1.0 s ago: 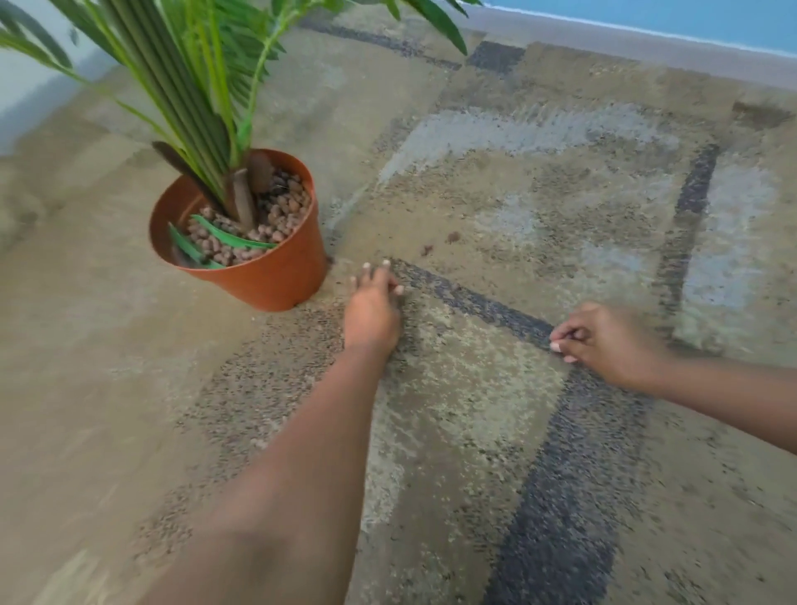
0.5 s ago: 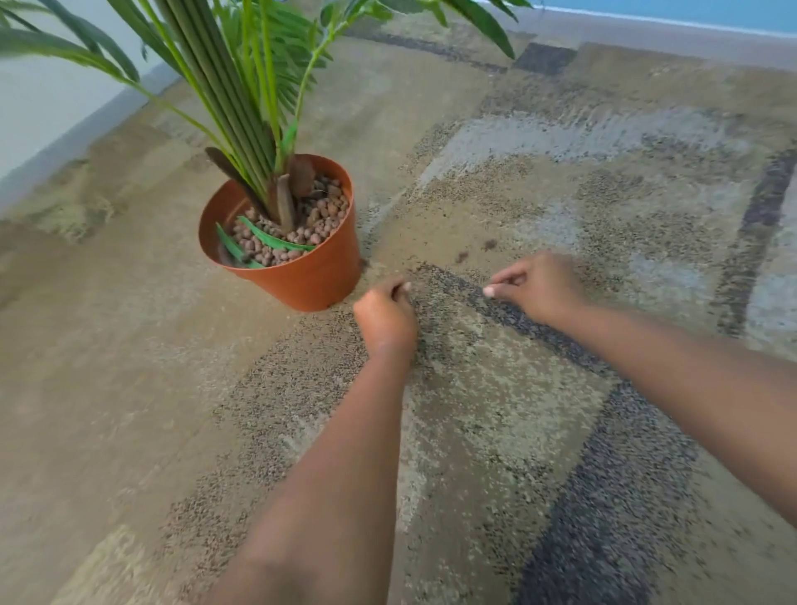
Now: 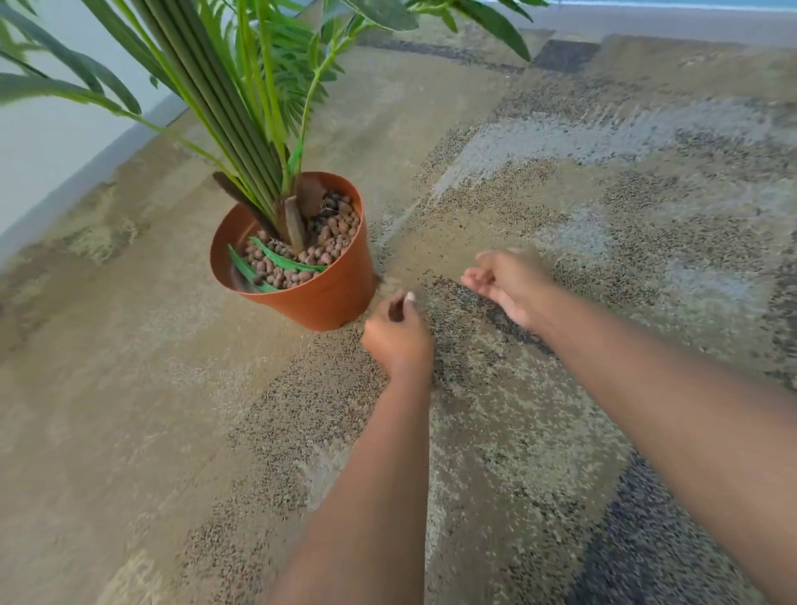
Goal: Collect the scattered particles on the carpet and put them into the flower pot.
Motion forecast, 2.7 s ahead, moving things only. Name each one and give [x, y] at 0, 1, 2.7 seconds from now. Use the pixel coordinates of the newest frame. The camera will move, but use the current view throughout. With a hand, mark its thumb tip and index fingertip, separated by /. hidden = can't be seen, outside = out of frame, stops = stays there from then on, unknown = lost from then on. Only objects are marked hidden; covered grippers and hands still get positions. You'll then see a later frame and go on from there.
small brown clay pebble: [396, 311] [420, 284] hidden
left hand: [408, 301]/[401, 293] [437, 279]/[431, 275] unknown
right hand: [474, 275]/[470, 265] [516, 213]/[514, 203] unknown

